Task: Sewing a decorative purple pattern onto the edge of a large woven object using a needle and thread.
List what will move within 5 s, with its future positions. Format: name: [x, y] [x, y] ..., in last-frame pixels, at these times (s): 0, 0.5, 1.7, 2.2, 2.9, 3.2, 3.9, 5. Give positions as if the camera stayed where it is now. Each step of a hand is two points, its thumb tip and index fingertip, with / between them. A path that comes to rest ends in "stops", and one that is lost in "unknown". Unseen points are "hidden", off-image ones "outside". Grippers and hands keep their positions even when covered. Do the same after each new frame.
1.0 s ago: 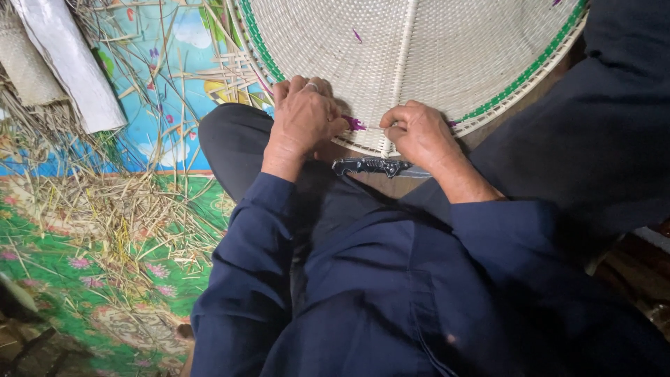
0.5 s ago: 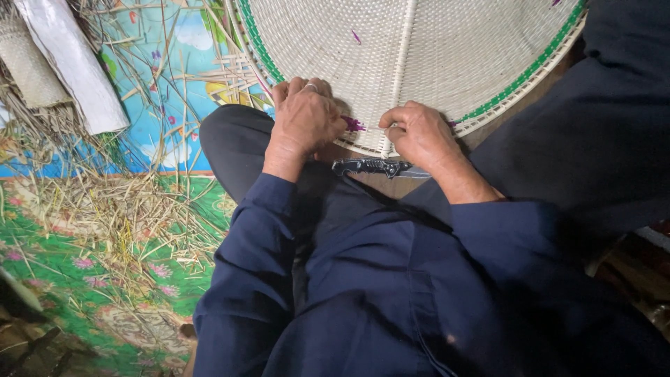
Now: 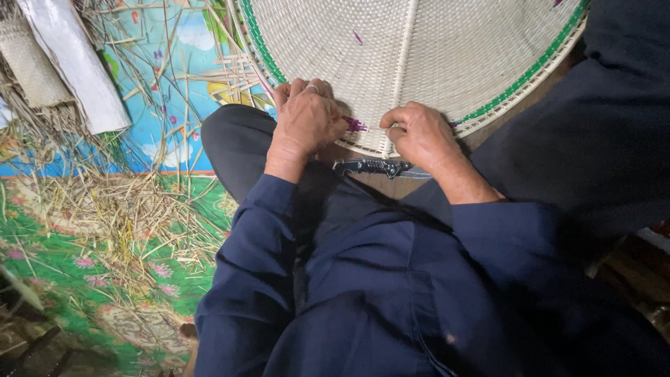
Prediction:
left hand: [342, 124]/[338, 122] [345, 125]/[343, 122] [342, 122]/[340, 120] [346, 122]/[340, 119] [349, 122]/[345, 113] [350, 122]/[342, 115] [348, 125]/[345, 121] [364, 128]/[354, 121]

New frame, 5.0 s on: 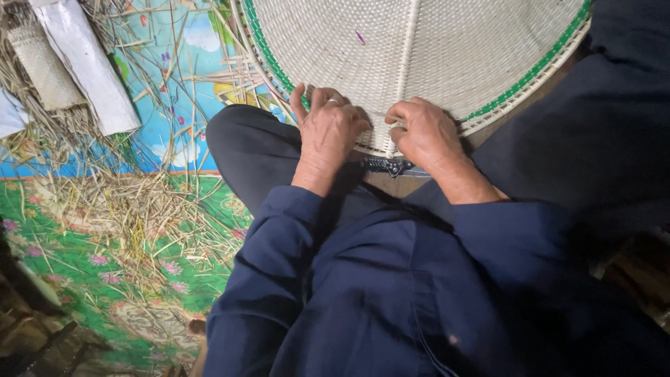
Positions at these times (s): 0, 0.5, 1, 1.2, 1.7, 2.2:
left hand: [366, 127]/[356, 119] [361, 128]/[353, 121] [352, 126]/[348, 121] [349, 123]/[348, 120] [366, 121]/[357, 118] [370, 139]/[361, 109]

